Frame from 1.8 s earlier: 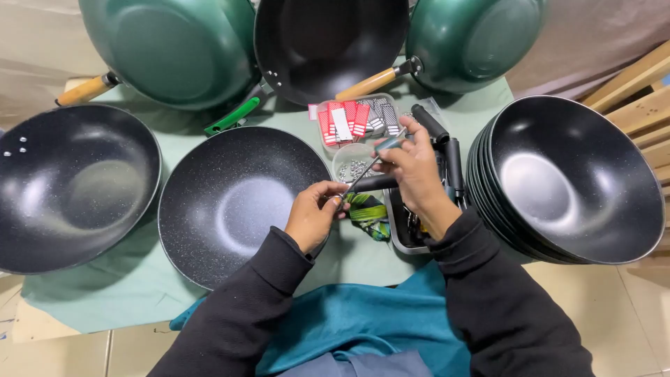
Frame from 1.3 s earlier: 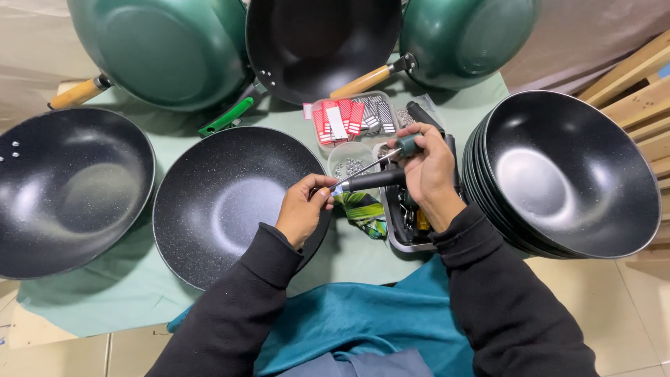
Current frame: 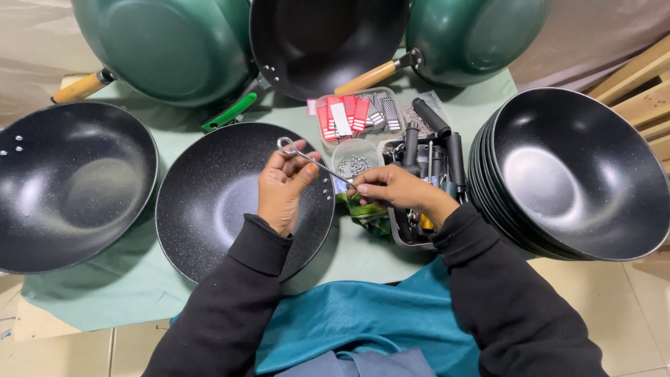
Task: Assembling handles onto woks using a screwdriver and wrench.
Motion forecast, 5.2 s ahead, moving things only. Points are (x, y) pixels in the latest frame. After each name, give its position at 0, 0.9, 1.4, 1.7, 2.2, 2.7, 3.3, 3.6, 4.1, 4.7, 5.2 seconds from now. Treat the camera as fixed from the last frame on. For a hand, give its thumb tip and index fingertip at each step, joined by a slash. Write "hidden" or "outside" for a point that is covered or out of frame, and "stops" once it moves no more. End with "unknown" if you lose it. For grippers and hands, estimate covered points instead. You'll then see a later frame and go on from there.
long steel eye bolt: (317, 163) (308, 155) (303, 167) (302, 160) (314, 160) (323, 156) (340, 159) (341, 157) (349, 156) (352, 154) (356, 160)
dark green handle end cap: hidden hidden hidden hidden hidden hidden hidden hidden (408, 163) (422, 137) (411, 137)
left hand: (318, 165)/(304, 144) (339, 176)/(337, 166) (343, 181)/(338, 169) (337, 173)/(335, 166) (311, 159)/(307, 151) (299, 156)/(294, 143) (300, 162)/(304, 146) (316, 174)/(312, 149) (314, 168)/(320, 165) (316, 171)/(322, 168) (321, 174)/(327, 171)
right hand: (358, 189)/(350, 191) (345, 184)/(339, 185) (344, 179)/(340, 177) (346, 179)/(340, 181) (356, 175)/(350, 178) (371, 165)/(362, 166) (387, 146)/(379, 145) (390, 141)/(383, 140) (400, 131)/(389, 128) (437, 119)/(424, 118) (427, 121)/(416, 120)

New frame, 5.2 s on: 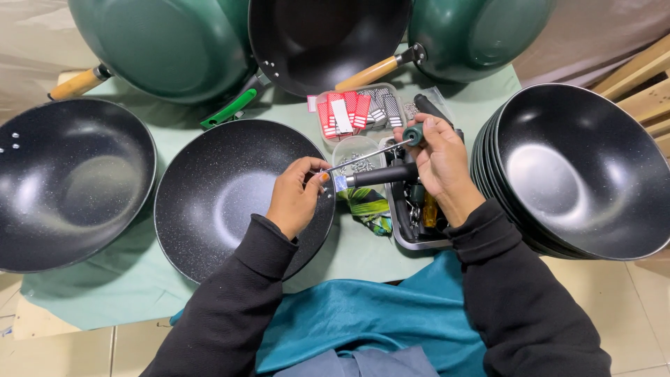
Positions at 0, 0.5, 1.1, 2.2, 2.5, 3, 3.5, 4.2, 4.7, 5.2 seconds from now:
long steel eye bolt: (358, 158) (357, 157) (351, 154) (369, 149) (366, 145) (359, 145) (349, 183) (333, 187) (295, 166) (308, 168)
dark green handle end cap: (414, 135) (409, 135) (382, 140) (339, 166) (337, 164) (339, 165) (333, 174) (334, 172) (324, 169) (339, 176)
left hand: (322, 173)/(328, 169) (319, 172)/(326, 170) (317, 170)/(323, 167) (328, 178)/(329, 179) (327, 181)/(315, 154) (326, 184)/(325, 149) (324, 188)/(318, 137) (342, 174)/(335, 142) (297, 154)/(321, 154) (345, 178)/(336, 153)
right hand: (430, 118)/(419, 117) (423, 117)/(417, 117) (380, 139)/(386, 124) (341, 165)/(352, 143) (336, 173)/(342, 149) (333, 178)/(333, 147) (330, 179)/(322, 161) (341, 178)/(335, 158) (340, 174)/(338, 156) (353, 180)/(347, 174)

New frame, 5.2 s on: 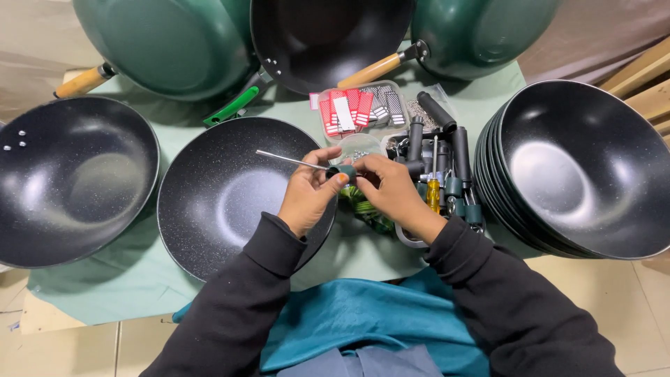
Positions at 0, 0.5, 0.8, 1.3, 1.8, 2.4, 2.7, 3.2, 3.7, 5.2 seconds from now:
long steel eye bolt: (311, 165) (346, 146) (353, 142) (392, 143) (365, 162) (468, 111) (471, 135) (471, 130) (465, 133) (445, 161)
dark green handle end cap: (342, 174) (352, 171) (362, 167) (404, 158) (380, 175) (461, 139) (467, 152) (489, 139) (490, 136) (424, 164)
left hand: (348, 176)/(339, 151) (366, 182)/(357, 153) (371, 181)/(360, 148) (376, 176)/(361, 138) (365, 166)/(374, 159) (354, 190)/(358, 165) (353, 180)/(354, 161) (348, 168)/(345, 147) (345, 170)/(344, 148) (352, 188)/(352, 169)
right hand: (356, 178)/(350, 172) (352, 181)/(355, 186) (363, 181)/(365, 182) (416, 159)/(410, 159) (386, 179)/(384, 182) (458, 156)/(458, 150) (453, 167)/(456, 160) (511, 148)/(504, 138) (513, 142)/(509, 135) (438, 168)/(435, 156)

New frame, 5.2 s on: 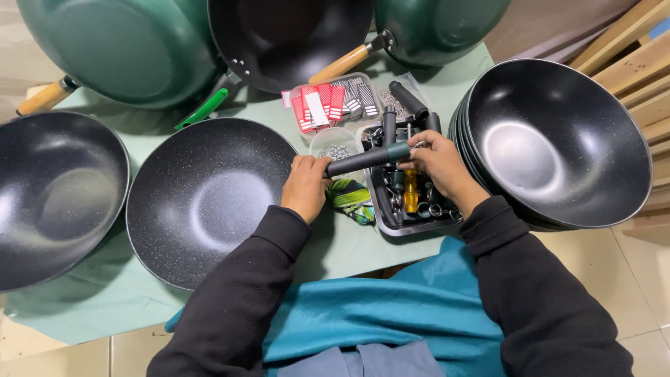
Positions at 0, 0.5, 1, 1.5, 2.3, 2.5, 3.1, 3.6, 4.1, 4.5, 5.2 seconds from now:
right hand: (411, 154)/(408, 143) (399, 151)/(415, 129) (397, 150)/(402, 143) (401, 167)/(396, 139) (393, 171)/(390, 138) (396, 165)/(392, 143) stops

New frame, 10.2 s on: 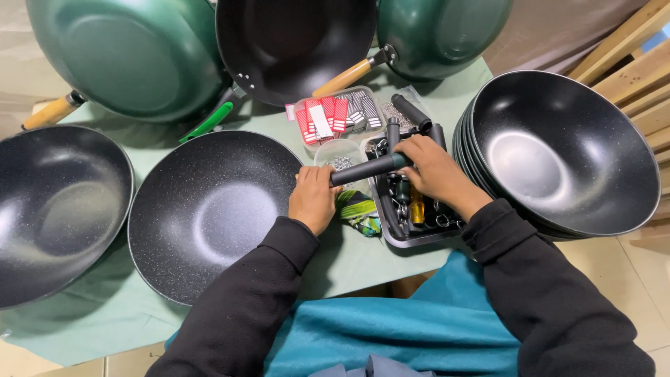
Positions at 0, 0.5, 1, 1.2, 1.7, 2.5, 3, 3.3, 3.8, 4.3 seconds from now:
left hand: (338, 189)/(330, 173) (338, 189)/(330, 173) (339, 189)/(330, 173) (337, 189)/(330, 173) (338, 189)/(330, 173) (338, 189)/(330, 173) (354, 188)/(342, 159) (389, 189)/(390, 154) (401, 163)/(403, 150) (408, 165)/(407, 147)
right hand: (400, 171)/(394, 150) (403, 172)/(396, 150) (401, 172)/(396, 149) (397, 169)/(395, 149) (397, 169)/(395, 150) (398, 172)/(395, 150) (396, 168)/(397, 148) (398, 170)/(399, 146) (405, 169)/(401, 141) (422, 165)/(418, 147)

